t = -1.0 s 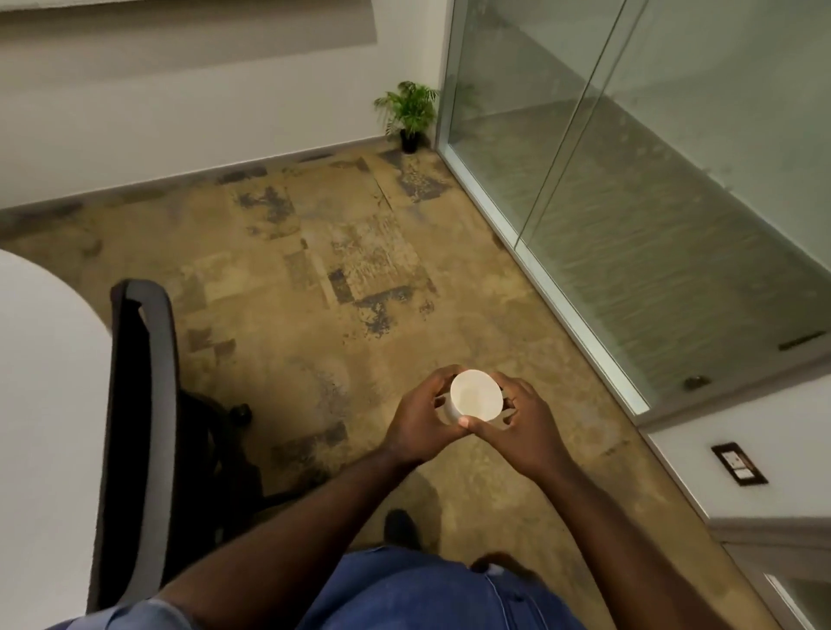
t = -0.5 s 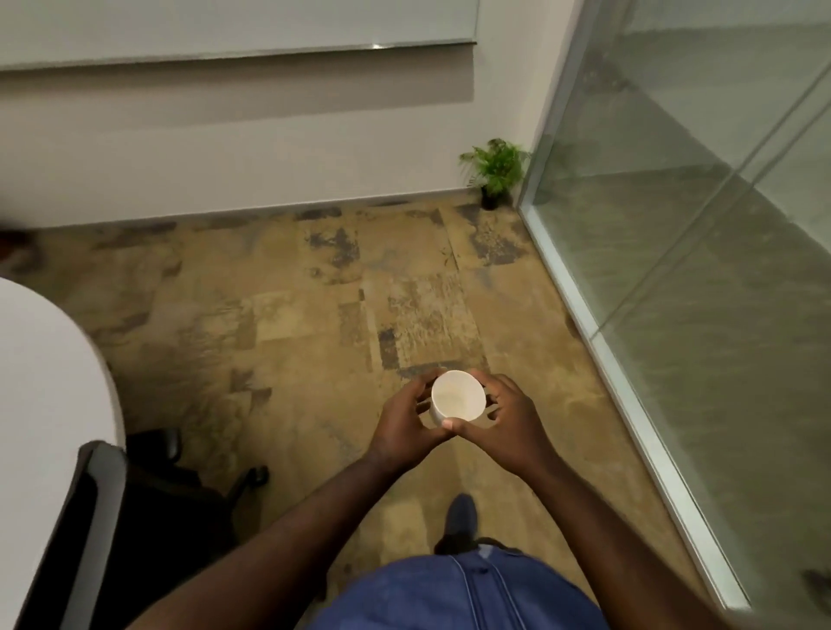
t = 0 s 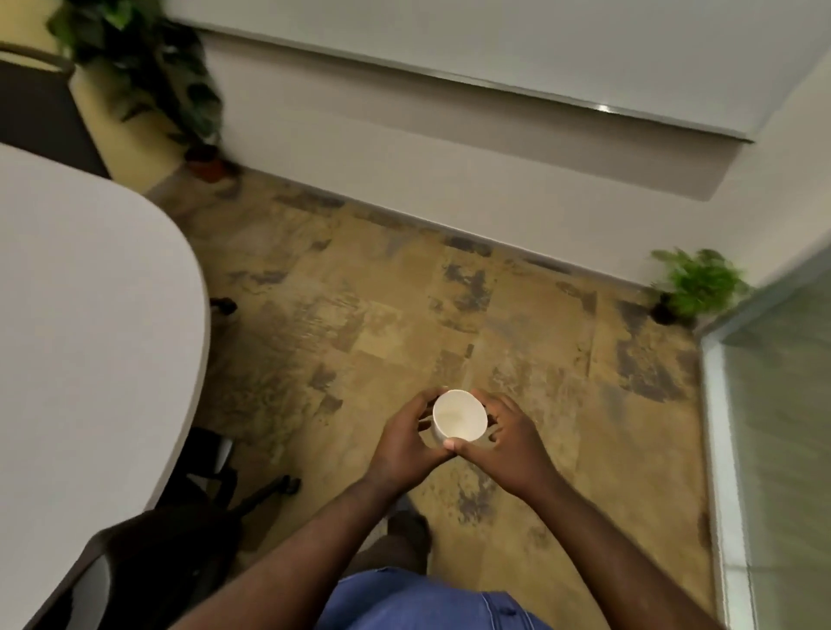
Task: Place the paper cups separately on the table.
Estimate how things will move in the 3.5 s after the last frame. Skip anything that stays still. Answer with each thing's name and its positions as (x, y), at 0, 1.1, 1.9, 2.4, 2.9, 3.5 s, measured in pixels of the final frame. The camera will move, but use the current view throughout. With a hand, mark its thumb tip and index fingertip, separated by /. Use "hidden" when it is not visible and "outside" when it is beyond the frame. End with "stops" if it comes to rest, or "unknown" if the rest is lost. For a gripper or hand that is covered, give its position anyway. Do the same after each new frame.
white paper cup: (458, 417) (282, 164) (110, 159) outside outside outside
left hand: (463, 437)/(448, 386) (299, 176)/(266, 157) (138, 175)/(91, 184) (85, 264)/(25, 302) (85, 269)/(28, 315) (78, 262)/(28, 316)
right hand: (442, 438)/(463, 385) (285, 167)/(274, 156) (114, 158)/(102, 161) outside outside outside

